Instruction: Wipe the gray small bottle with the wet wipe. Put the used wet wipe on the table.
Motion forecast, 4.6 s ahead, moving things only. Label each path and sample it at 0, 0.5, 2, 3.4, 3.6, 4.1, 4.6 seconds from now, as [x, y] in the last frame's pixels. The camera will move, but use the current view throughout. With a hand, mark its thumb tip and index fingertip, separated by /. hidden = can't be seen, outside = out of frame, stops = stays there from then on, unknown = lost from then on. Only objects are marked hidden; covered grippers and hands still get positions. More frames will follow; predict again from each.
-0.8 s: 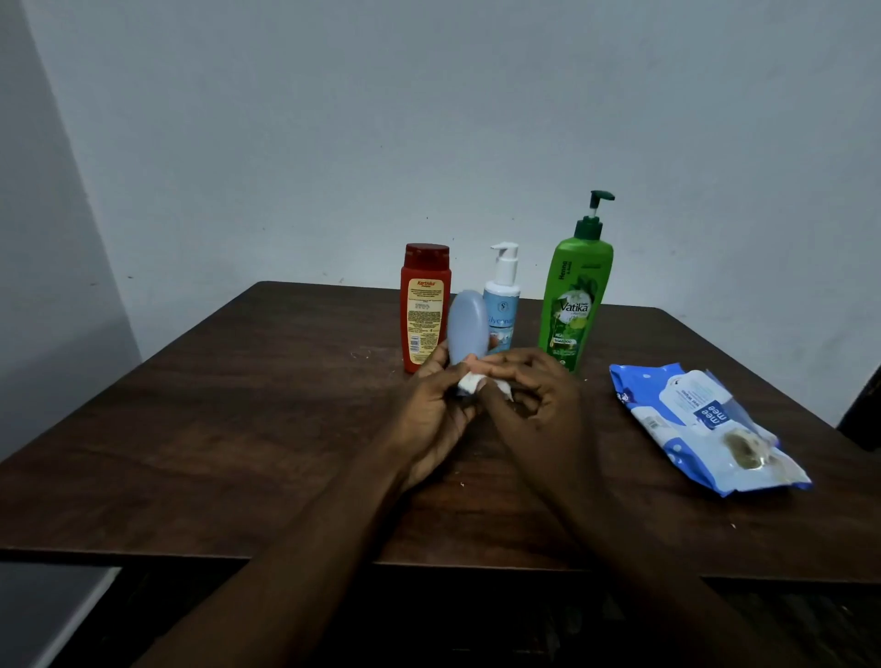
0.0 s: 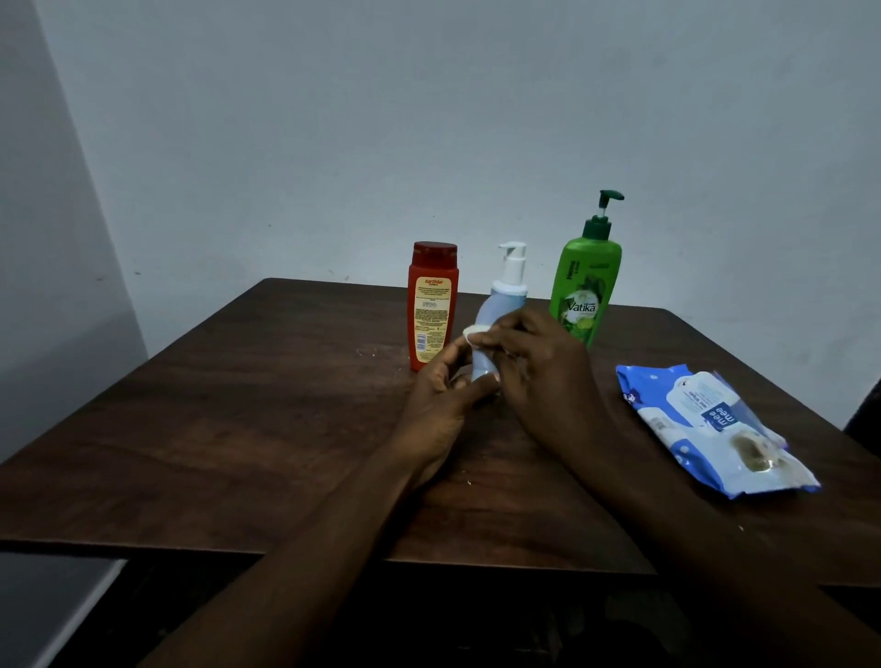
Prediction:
small gray bottle: [489, 344] [500, 336] [484, 334] [368, 337] stops
white wet wipe: [476, 335] [504, 352] [514, 285] [439, 368] [435, 370] [434, 366] [537, 367]
left hand: [502, 376]/[489, 330] [506, 380]/[485, 340] [469, 337]/[493, 342] [358, 341]/[363, 332] [357, 344]/[361, 330] [392, 333]/[394, 319] [515, 369]/[519, 358]
right hand: [498, 354]/[481, 334] [531, 357]/[510, 340] [521, 285]/[517, 271] [442, 368]/[442, 351] [437, 368]/[438, 350] [440, 365]/[440, 351] [551, 367]/[544, 352]

